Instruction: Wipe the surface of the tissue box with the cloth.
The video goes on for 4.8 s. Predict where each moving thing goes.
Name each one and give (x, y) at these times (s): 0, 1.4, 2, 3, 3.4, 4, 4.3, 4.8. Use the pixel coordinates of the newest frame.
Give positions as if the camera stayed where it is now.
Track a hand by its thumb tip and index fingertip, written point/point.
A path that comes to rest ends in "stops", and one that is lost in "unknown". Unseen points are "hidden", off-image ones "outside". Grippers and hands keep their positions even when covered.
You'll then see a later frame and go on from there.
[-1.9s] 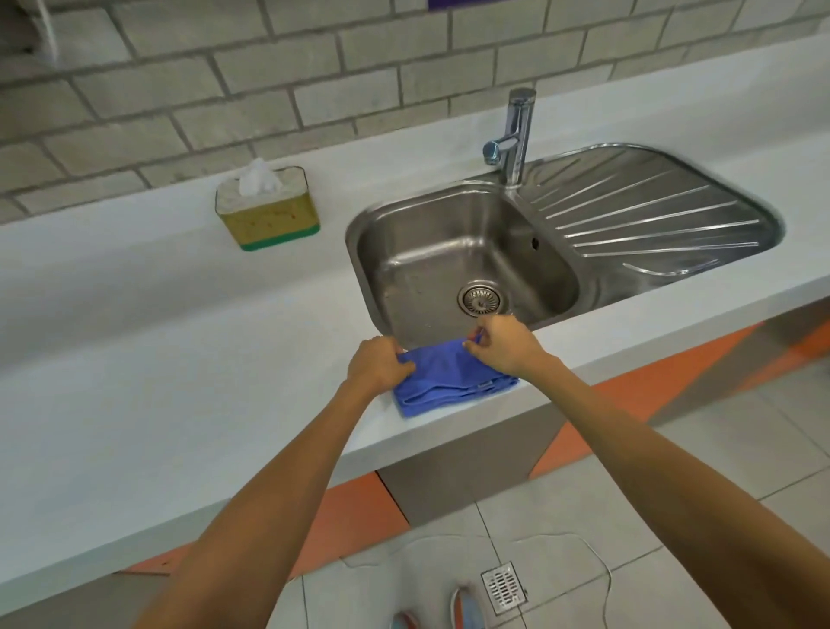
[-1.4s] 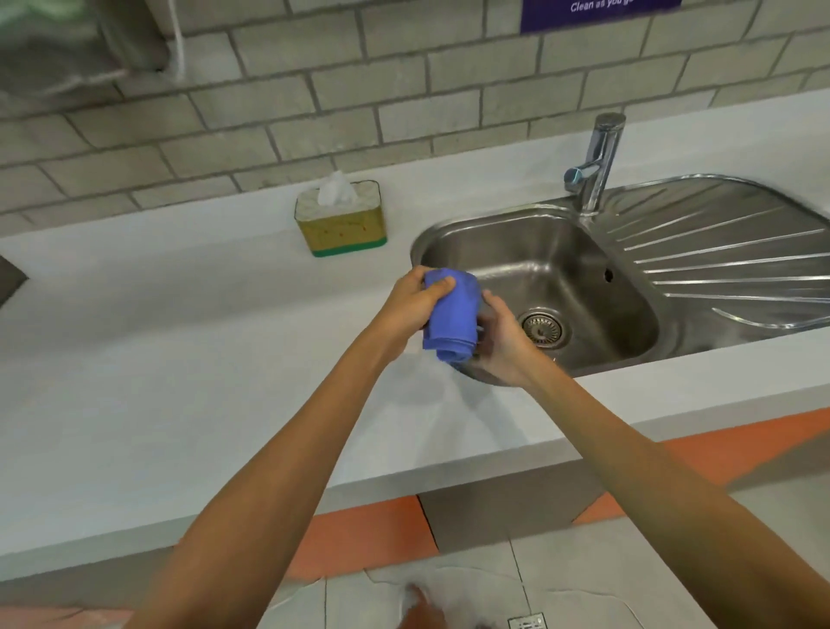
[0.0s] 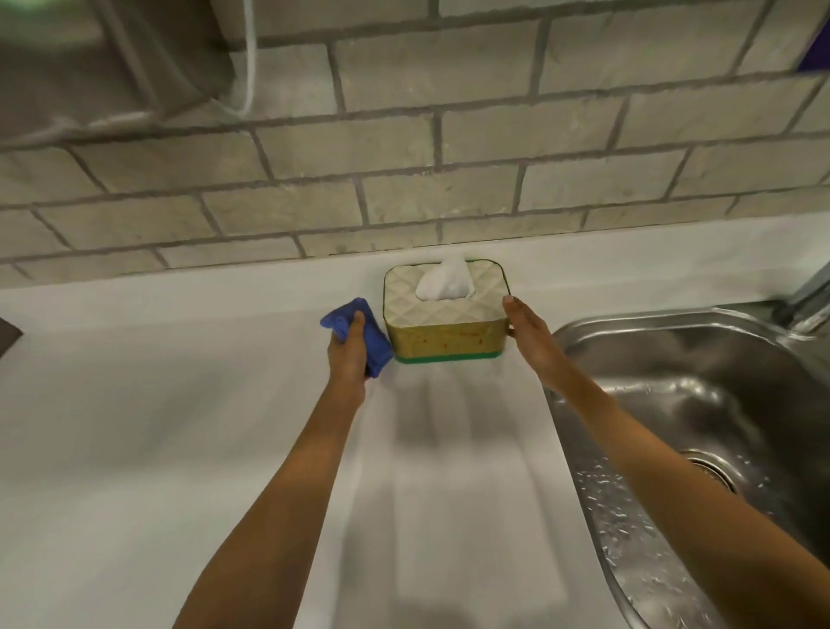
blue cloth: (362, 336) (366, 473) (381, 423) (411, 457) (424, 458) (431, 452) (411, 448) (493, 456)
yellow-green tissue box: (446, 313) (474, 487) (485, 455) (476, 448) (473, 446) (466, 437) (463, 433) (470, 430)
left hand: (360, 314)/(362, 321) (383, 406)/(392, 452) (404, 428)/(378, 382) (432, 479)/(416, 423) (464, 484)/(452, 426) (482, 451)/(450, 403) (454, 452)/(425, 405) (550, 473)/(529, 415)
right hand: (504, 296)/(491, 301) (563, 433)/(545, 409) (533, 388)/(521, 370) (528, 411)/(522, 390) (522, 408)/(509, 400) (511, 403)/(523, 384) (512, 404)/(528, 382) (551, 399)/(512, 401)

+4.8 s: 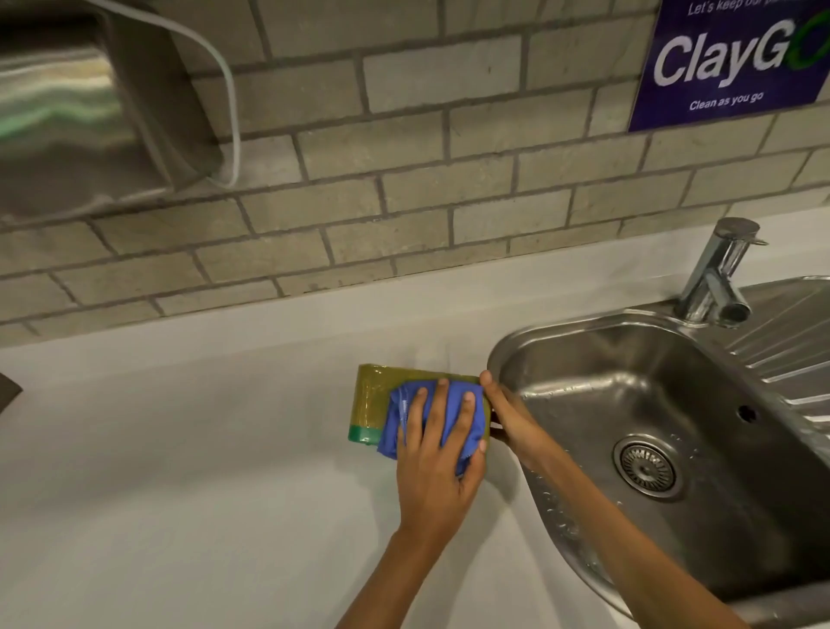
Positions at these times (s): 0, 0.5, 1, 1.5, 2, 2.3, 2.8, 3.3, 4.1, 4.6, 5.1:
blue cloth: (434, 421) (384, 426) (368, 410) (421, 450) (354, 426) (390, 449) (345, 420) (309, 442) (354, 460) (334, 443) (339, 447)
yellow-green tissue box: (419, 409) (415, 420) (424, 419) (416, 418) (416, 424) (410, 420) (405, 416) (398, 414) (408, 410) (417, 425) (416, 424)
left hand: (479, 428)/(462, 388) (424, 430)/(403, 392) (392, 413)/(364, 378) (450, 466)/(441, 420) (338, 411)/(337, 402) (408, 424)/(395, 419) (376, 422)/(359, 405) (315, 429)/(316, 430) (359, 430)/(359, 437) (339, 418)/(341, 423) (342, 419)/(347, 415)
right hand: (478, 376)/(459, 391) (452, 381)/(461, 387) (461, 386)/(479, 378) (452, 389)/(469, 378) (433, 425)/(484, 364) (415, 452)/(481, 359) (427, 473)/(466, 397) (473, 379)/(475, 370) (471, 368)/(456, 369) (470, 467)/(491, 400) (457, 449)/(464, 375)

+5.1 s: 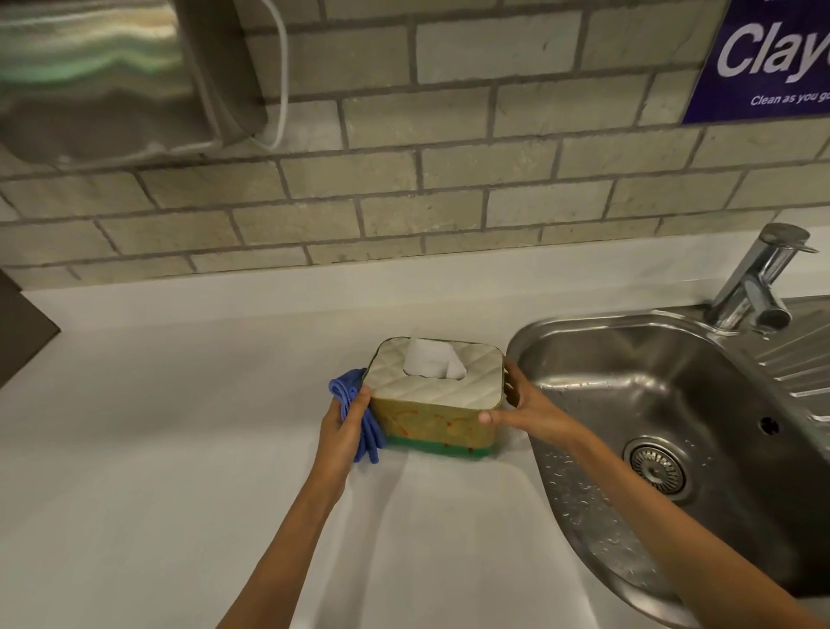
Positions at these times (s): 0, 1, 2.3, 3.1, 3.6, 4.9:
blue cloth: (358, 411) (401, 383) (416, 374) (431, 376) (420, 364) (451, 389)
yellow-green tissue box: (436, 396) (450, 391) (445, 385) (441, 377) stops
left hand: (363, 385)/(368, 382) (441, 386)/(415, 355) (457, 380)/(445, 355) (470, 385)/(460, 356) (457, 366)/(440, 338) (489, 405)/(474, 370)
right hand: (475, 423)/(485, 355) (489, 357)/(471, 368) (481, 352)/(476, 363) (480, 345)/(475, 362) (499, 341)/(483, 363) (492, 340)/(482, 370)

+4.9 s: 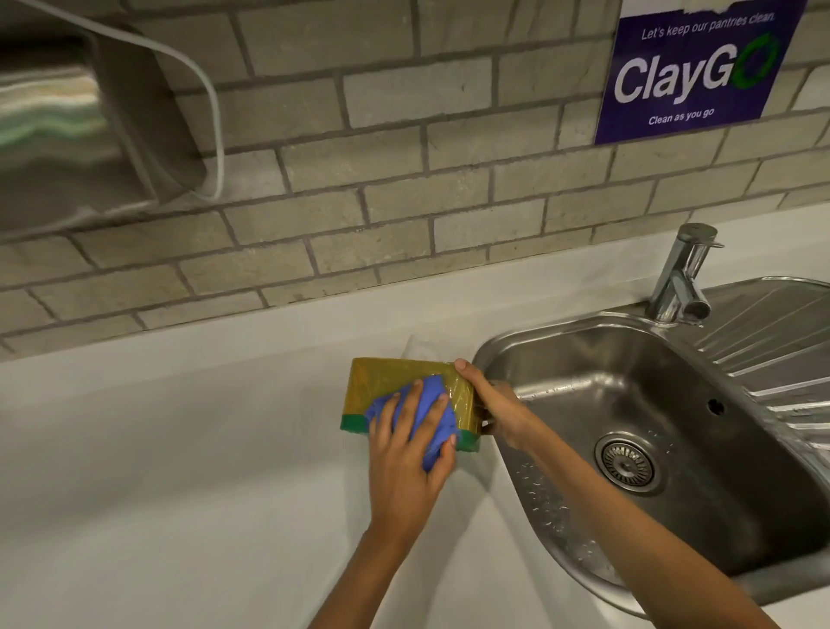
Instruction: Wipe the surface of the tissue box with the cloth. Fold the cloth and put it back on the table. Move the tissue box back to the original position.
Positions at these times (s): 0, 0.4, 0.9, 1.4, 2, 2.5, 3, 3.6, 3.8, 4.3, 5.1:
blue cloth: (415, 416) (420, 419) (420, 425) (385, 378) (358, 468) (370, 531) (440, 583) (576, 549) (632, 583) outside outside
yellow-green tissue box: (411, 402) (412, 400) (415, 404) (411, 408) (405, 434) stops
left hand: (453, 427)/(437, 394) (460, 438)/(444, 395) (450, 443)/(446, 398) (412, 378)/(390, 345) (338, 439)/(338, 440) (345, 504)/(370, 519) (411, 548)/(457, 542) (540, 523)/(542, 515) (601, 572)/(593, 554) outside/(573, 584) (413, 444)/(393, 441)
right hand: (450, 362)/(447, 392) (453, 361)/(448, 392) (457, 361)/(451, 395) (448, 371)/(462, 386) (425, 475)/(456, 389) (405, 507)/(459, 409) outside/(430, 566) (657, 543)/(658, 554) (714, 583)/(698, 547) (744, 612)/(716, 538) (493, 474)/(502, 453)

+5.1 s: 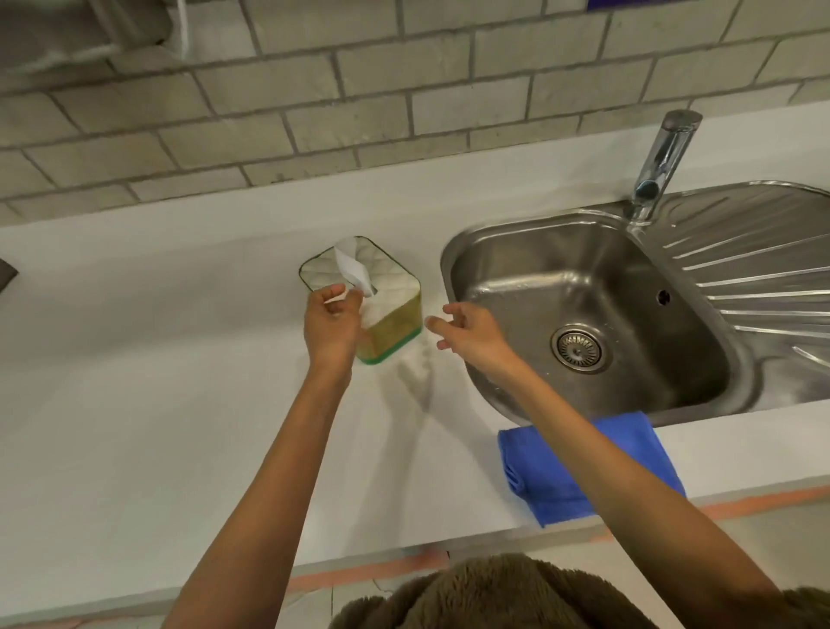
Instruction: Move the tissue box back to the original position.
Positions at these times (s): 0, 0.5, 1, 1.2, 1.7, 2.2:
yellow-green tissue box: (363, 298) (356, 291) (349, 239) (349, 224) (351, 216) (351, 217)
left hand: (356, 287)/(343, 289) (304, 269)/(290, 264) (313, 240)/(301, 248) (315, 226)/(305, 234) (318, 220)/(304, 228) (316, 219)/(301, 228)
right hand: (423, 317)/(440, 309) (373, 303)/(396, 300) (389, 235)/(396, 227) (389, 216)/(391, 210) (392, 207)/(391, 203) (389, 205)/(400, 201)

